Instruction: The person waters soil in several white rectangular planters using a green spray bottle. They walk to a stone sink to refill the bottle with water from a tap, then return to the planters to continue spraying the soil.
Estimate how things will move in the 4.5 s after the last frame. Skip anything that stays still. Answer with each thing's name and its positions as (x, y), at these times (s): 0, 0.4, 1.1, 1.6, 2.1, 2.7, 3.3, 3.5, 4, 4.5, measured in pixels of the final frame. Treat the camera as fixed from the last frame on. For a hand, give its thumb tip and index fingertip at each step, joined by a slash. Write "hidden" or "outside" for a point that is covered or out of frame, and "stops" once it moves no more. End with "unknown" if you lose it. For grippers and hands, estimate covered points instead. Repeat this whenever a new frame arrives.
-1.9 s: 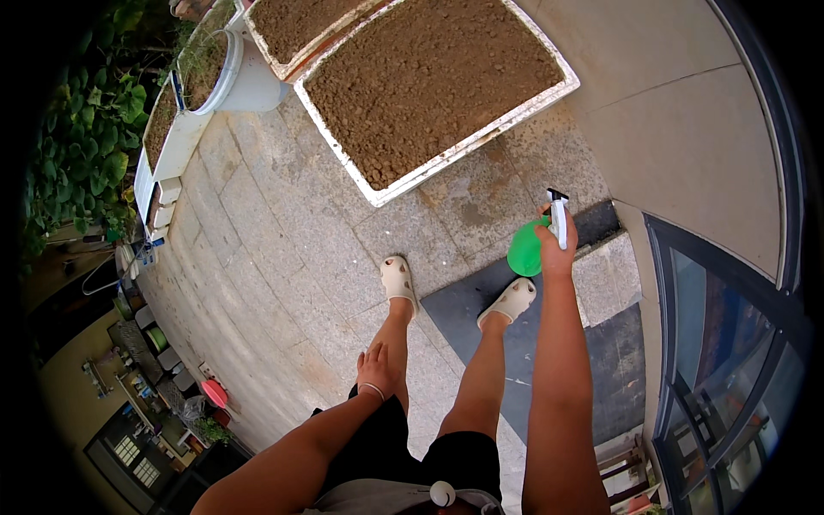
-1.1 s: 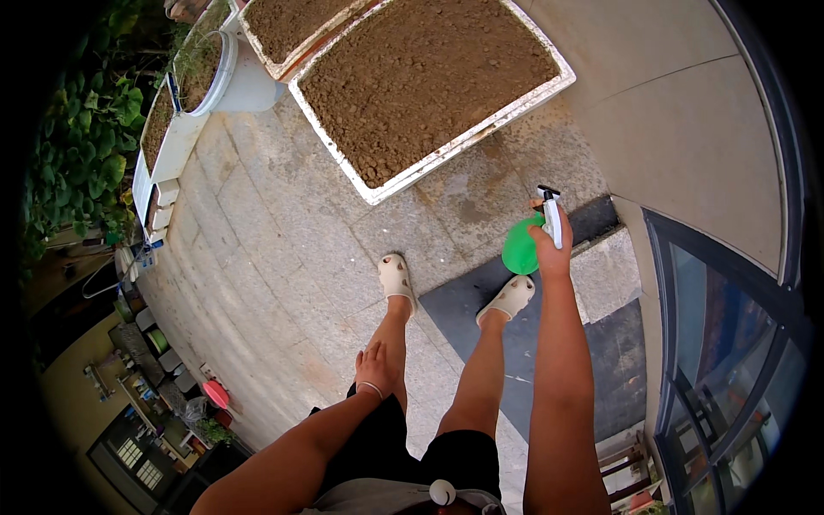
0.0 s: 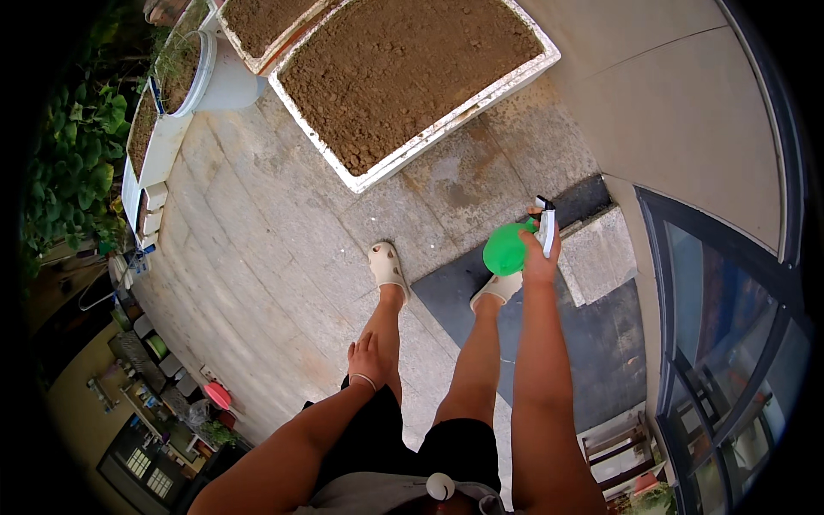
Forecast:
green spray bottle: (512, 245) (476, 255) (433, 249) (407, 250) (374, 202) (404, 150) (538, 128) (556, 125) (569, 146) (587, 156)
right hand: (524, 232)/(534, 215) (488, 241)/(500, 227) (443, 235)/(454, 221) (415, 231)/(424, 216) (378, 175)/(380, 158) (415, 117)/(427, 95) (550, 87)/(554, 59) (564, 86)/(568, 58) (581, 110)/(585, 86) (603, 120)/(608, 95)

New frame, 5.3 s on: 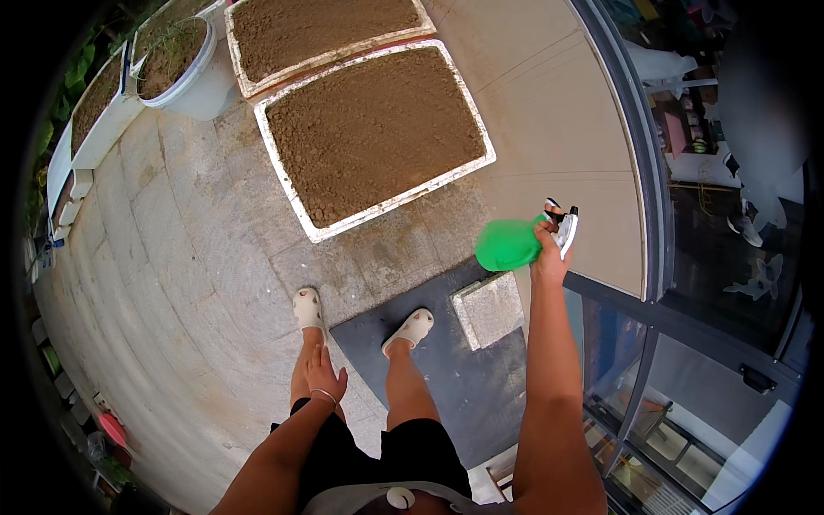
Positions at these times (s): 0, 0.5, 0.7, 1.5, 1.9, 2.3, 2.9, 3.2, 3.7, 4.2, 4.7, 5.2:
green spray bottle: (515, 242) (542, 241) (559, 200) (520, 1) (553, 13) (584, 250) (490, 435) (337, 487) (133, 340) (261, 175) (285, 151) (283, 188)
left hand: (348, 370)/(328, 343) (526, 269)/(512, 213) (551, 228)/(529, 182) outside (552, 10)/(537, 7) (567, 287)/(567, 214) (479, 474)/(468, 410) (350, 505)/(295, 474) (177, 383)/(102, 321) (174, 415)/(163, 410) (142, 400)/(144, 398) (138, 390)/(141, 387)
right hand: (539, 230)/(555, 212) (566, 214)/(584, 202) (587, 176)/(606, 154) (425, 367)/(425, 363) (440, 374)/(438, 369) (473, 396)/(471, 388) (540, 401)/(543, 391) outside (108, 296)/(112, 231) (272, 143)/(279, 116) (300, 124)/(314, 105) (298, 164)/(312, 150)

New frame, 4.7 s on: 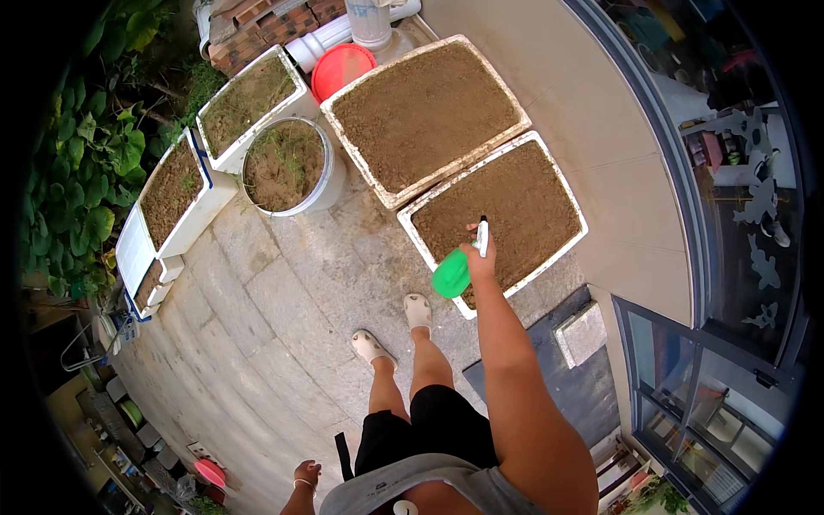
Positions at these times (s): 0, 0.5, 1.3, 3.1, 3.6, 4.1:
green spray bottle: (456, 269) (455, 294) (454, 360) (434, 390) (430, 381) (445, 362)
left hand: (320, 465)/(317, 462) (312, 457)/(310, 453) (304, 462)/(302, 458) (284, 456)/(283, 453) (300, 465)/(300, 462) (318, 468)/(317, 465)
right hand: (462, 245)/(470, 228) (463, 274)/(472, 262) (466, 348)/(476, 339) (440, 378)/(448, 370) (435, 367)/(439, 357) (452, 343)/(459, 329)

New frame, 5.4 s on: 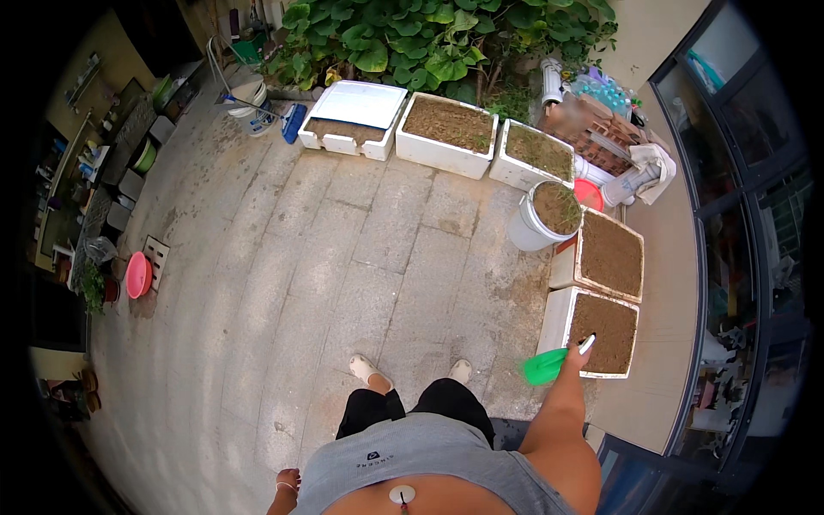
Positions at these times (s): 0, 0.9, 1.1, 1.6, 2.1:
green spray bottle: (548, 364) (360, 230) (302, 191) (225, 157) (190, 134)
left hand: (300, 464)/(300, 465) (194, 381)/(197, 386) (209, 416)/(216, 423) (133, 302)/(135, 308) (134, 260)/(135, 269)
right hand: (573, 343)/(585, 337) (362, 201)/(374, 204) (301, 171)/(310, 171) (223, 144)/(229, 139) (189, 127)/(193, 123)

